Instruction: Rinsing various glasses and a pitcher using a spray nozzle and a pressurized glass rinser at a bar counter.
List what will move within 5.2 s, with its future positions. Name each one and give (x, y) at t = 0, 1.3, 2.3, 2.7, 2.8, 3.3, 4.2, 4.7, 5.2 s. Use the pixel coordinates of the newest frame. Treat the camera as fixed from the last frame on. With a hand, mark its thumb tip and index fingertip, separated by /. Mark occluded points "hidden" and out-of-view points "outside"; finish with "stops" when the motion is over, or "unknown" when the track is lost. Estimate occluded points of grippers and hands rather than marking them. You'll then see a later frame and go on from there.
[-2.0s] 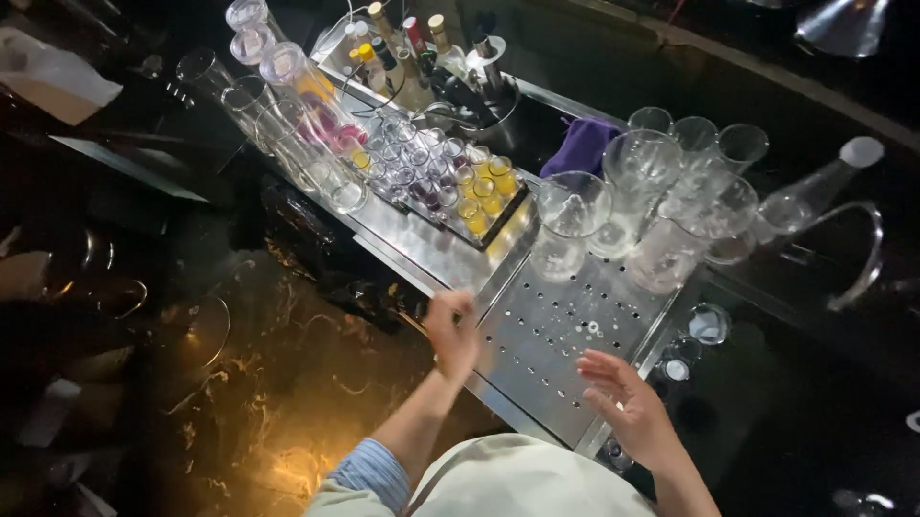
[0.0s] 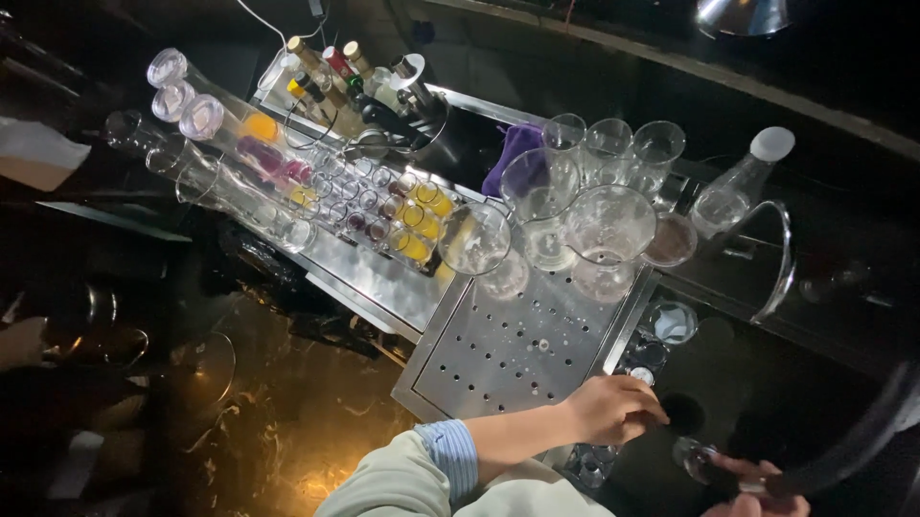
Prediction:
clear glass carafe: (489, 256) (489, 256) (495, 254) (507, 333) (551, 368) (681, 384) (676, 431) (673, 435) (667, 435)
metal spray nozzle on black hose: hidden (720, 472) (719, 485) (719, 485) (719, 485) (719, 485) (742, 488) (729, 484) (730, 486)
left hand: (647, 422)/(665, 422) (667, 432)/(668, 423) (508, 269)/(480, 239) (518, 380)/(509, 381) (553, 422)/(537, 417) (685, 445)/(676, 431) (683, 473)/(674, 459) (689, 460)/(701, 421) (658, 459)/(681, 460)

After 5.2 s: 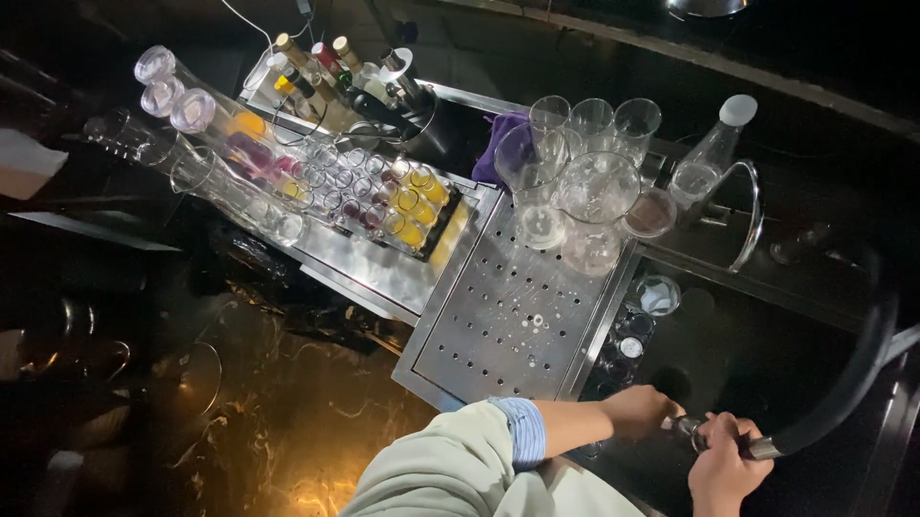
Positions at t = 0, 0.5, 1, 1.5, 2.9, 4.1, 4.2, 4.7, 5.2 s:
clear glass carafe: (658, 406) (668, 417) (668, 418) (673, 424) (675, 420) (667, 422) (664, 419) (664, 426) (662, 432)
left hand: (652, 428)/(673, 428) (663, 440)/(673, 440) (671, 437)/(670, 440) (681, 447)/(678, 447) (679, 432)/(682, 434) (673, 430)/(680, 415) (671, 421)/(683, 421) (671, 434)/(689, 433) (666, 420)/(676, 424)
right hand: (724, 417)/(714, 444) (731, 417)/(722, 443) (730, 418)/(726, 449) (738, 418)/(736, 446) (742, 419)/(737, 451) (726, 416)/(721, 445) stops

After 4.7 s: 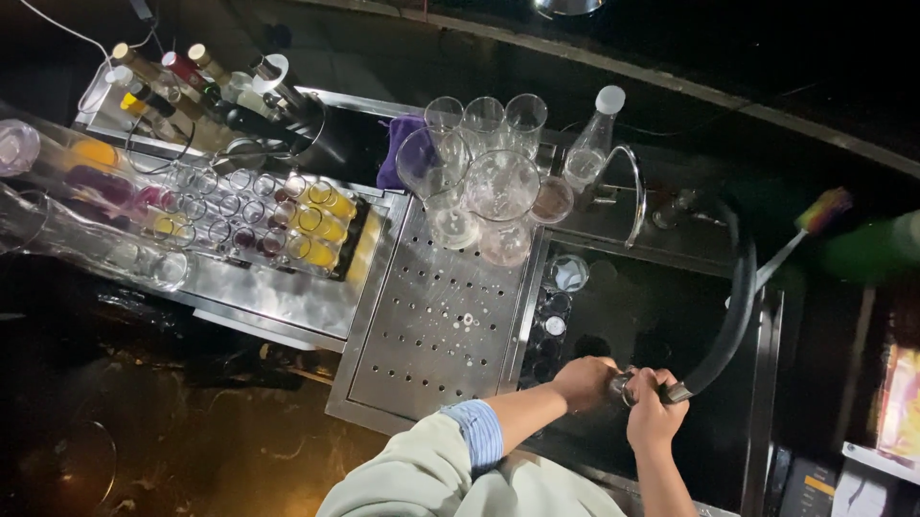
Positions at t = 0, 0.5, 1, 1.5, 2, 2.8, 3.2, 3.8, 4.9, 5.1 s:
clear glass carafe: (597, 391) (595, 395) (596, 386) (593, 391) (608, 387) (636, 398) (595, 375) (589, 403) (600, 398) (600, 397)
metal spray nozzle on black hose: (645, 389) (645, 390) (652, 391) (683, 400) (731, 399) (726, 400) (727, 398) (657, 394) stops
left hand: (604, 397)/(618, 393) (597, 386)/(606, 387) (607, 407)/(612, 384) (615, 377)/(611, 377) (618, 331)/(602, 342) (631, 320)/(616, 321) (614, 335)/(611, 343) (600, 398)/(594, 397) (626, 429)/(617, 382) (621, 415)/(615, 386)
right hand: (646, 372)/(645, 396) (647, 370)/(646, 397) (651, 372)/(654, 399) (680, 380)/(685, 402) (731, 373)/(740, 398) (727, 379)/(736, 401) (735, 373)/(750, 410) (656, 375)/(663, 402) (654, 365)/(653, 396) (658, 367)/(654, 394)

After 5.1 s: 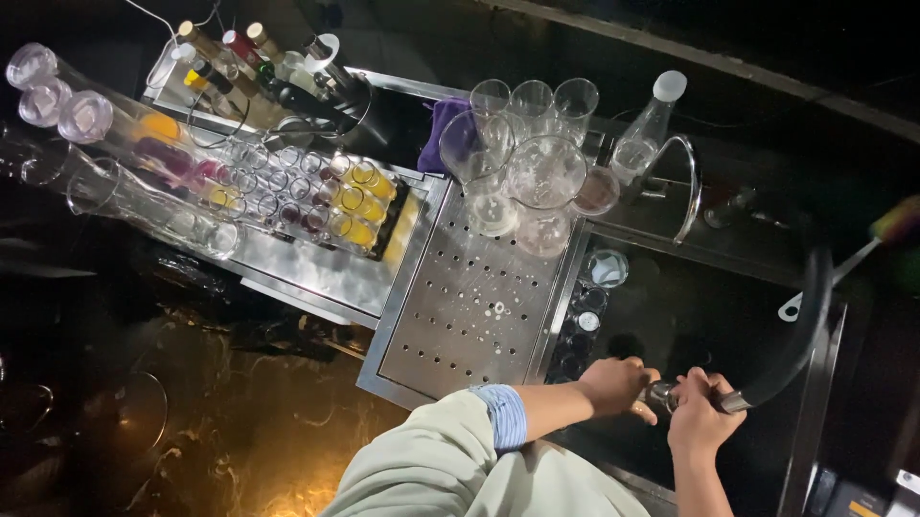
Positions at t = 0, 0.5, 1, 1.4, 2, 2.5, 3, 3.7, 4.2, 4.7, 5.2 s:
left hand: (650, 418)/(646, 388) (630, 391)/(656, 391) (646, 397)/(644, 404) (646, 392)/(653, 397) (640, 401)/(639, 408) (642, 396)/(641, 404) (637, 402)/(642, 407) (635, 405)/(640, 404) (635, 386)/(634, 388) (629, 394)/(631, 399) (633, 395)/(634, 399)
right hand: (695, 373)/(688, 400) (694, 370)/(683, 397) (689, 370)/(680, 398) (691, 373)/(681, 399) (693, 371)/(687, 400) (695, 373)/(687, 401) (693, 374)/(688, 400) (691, 375)/(690, 406) (670, 380)/(683, 394) stops

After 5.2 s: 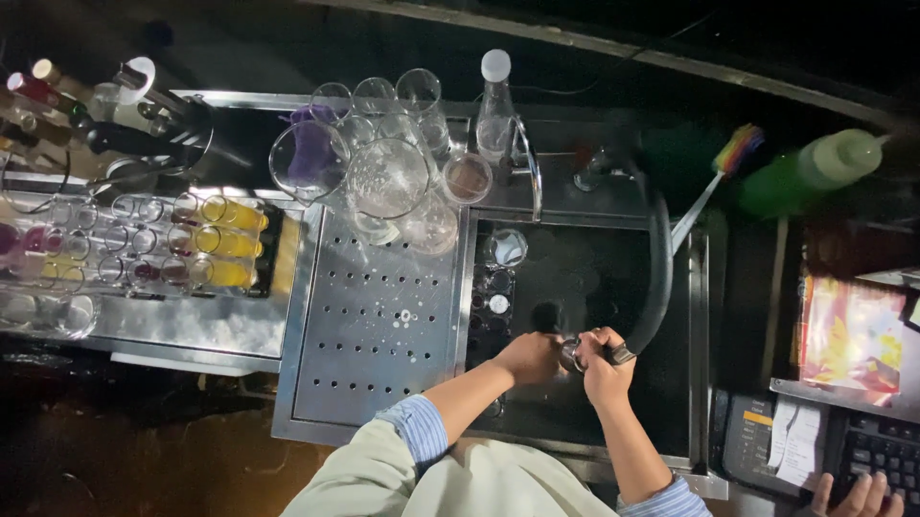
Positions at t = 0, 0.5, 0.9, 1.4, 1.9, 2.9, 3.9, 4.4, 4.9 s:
clear glass carafe: (543, 368) (553, 369) (545, 373) (543, 373) (539, 369) (587, 354) (558, 343) (572, 338) (568, 338)
metal spray nozzle on black hose: (592, 353) (599, 355) (595, 351) (596, 351) (599, 355) (665, 344) (682, 344) (644, 334) (615, 330)
left hand: (556, 362)/(559, 364) (559, 367)/(557, 360) (545, 397)/(567, 368) (553, 372)/(549, 364) (563, 360)/(548, 367) (562, 278)/(556, 295) (561, 309)/(544, 325) (564, 348)/(565, 350) (570, 355)/(567, 357)
right hand: (587, 336)/(593, 352) (590, 334)/(595, 351) (594, 333)/(602, 350) (594, 332)/(599, 355) (597, 332)/(598, 356) (659, 324)/(663, 349) (702, 320)/(717, 351) (669, 317)/(656, 349) (636, 313)/(630, 344)

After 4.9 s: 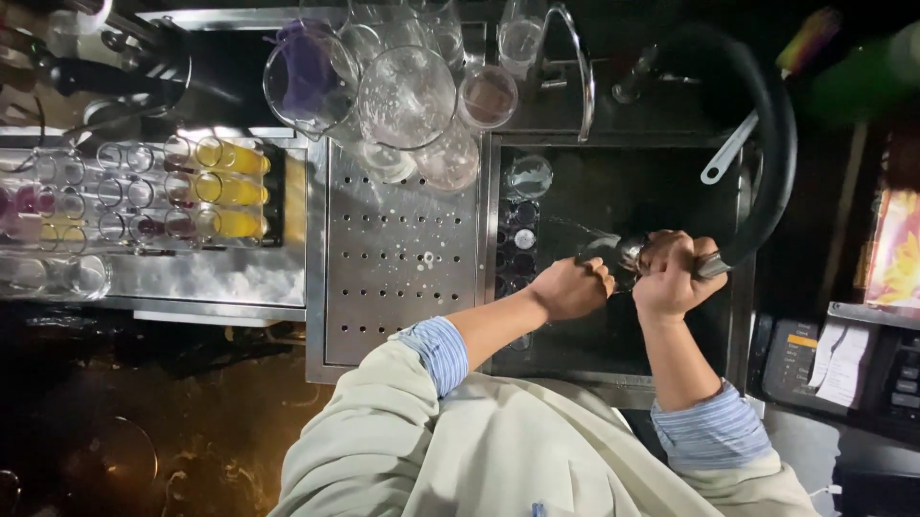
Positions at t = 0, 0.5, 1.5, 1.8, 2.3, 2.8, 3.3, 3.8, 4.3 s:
clear glass carafe: (599, 269) (603, 263) (596, 297) (627, 294) (668, 324) (422, 339) (126, 358) (70, 300) (42, 322)
metal spray nozzle on black hose: (661, 258) (676, 277) (694, 250) stops
left hand: (601, 286)/(598, 288) (605, 275)/(611, 272) (584, 235)/(582, 243) (578, 215)/(583, 231) (597, 233)/(594, 244) (426, 333)/(432, 332) (79, 336)/(113, 344) (14, 272)/(24, 275) (124, 252)/(91, 237)
right hand: (684, 239)/(676, 272) (787, 244)/(732, 217) (775, 208)/(763, 199) (778, 207)/(761, 201) (782, 204)/(755, 219) (649, 254)/(657, 235) (437, 377)/(421, 349) (441, 361)/(429, 330) (487, 322)/(481, 298)

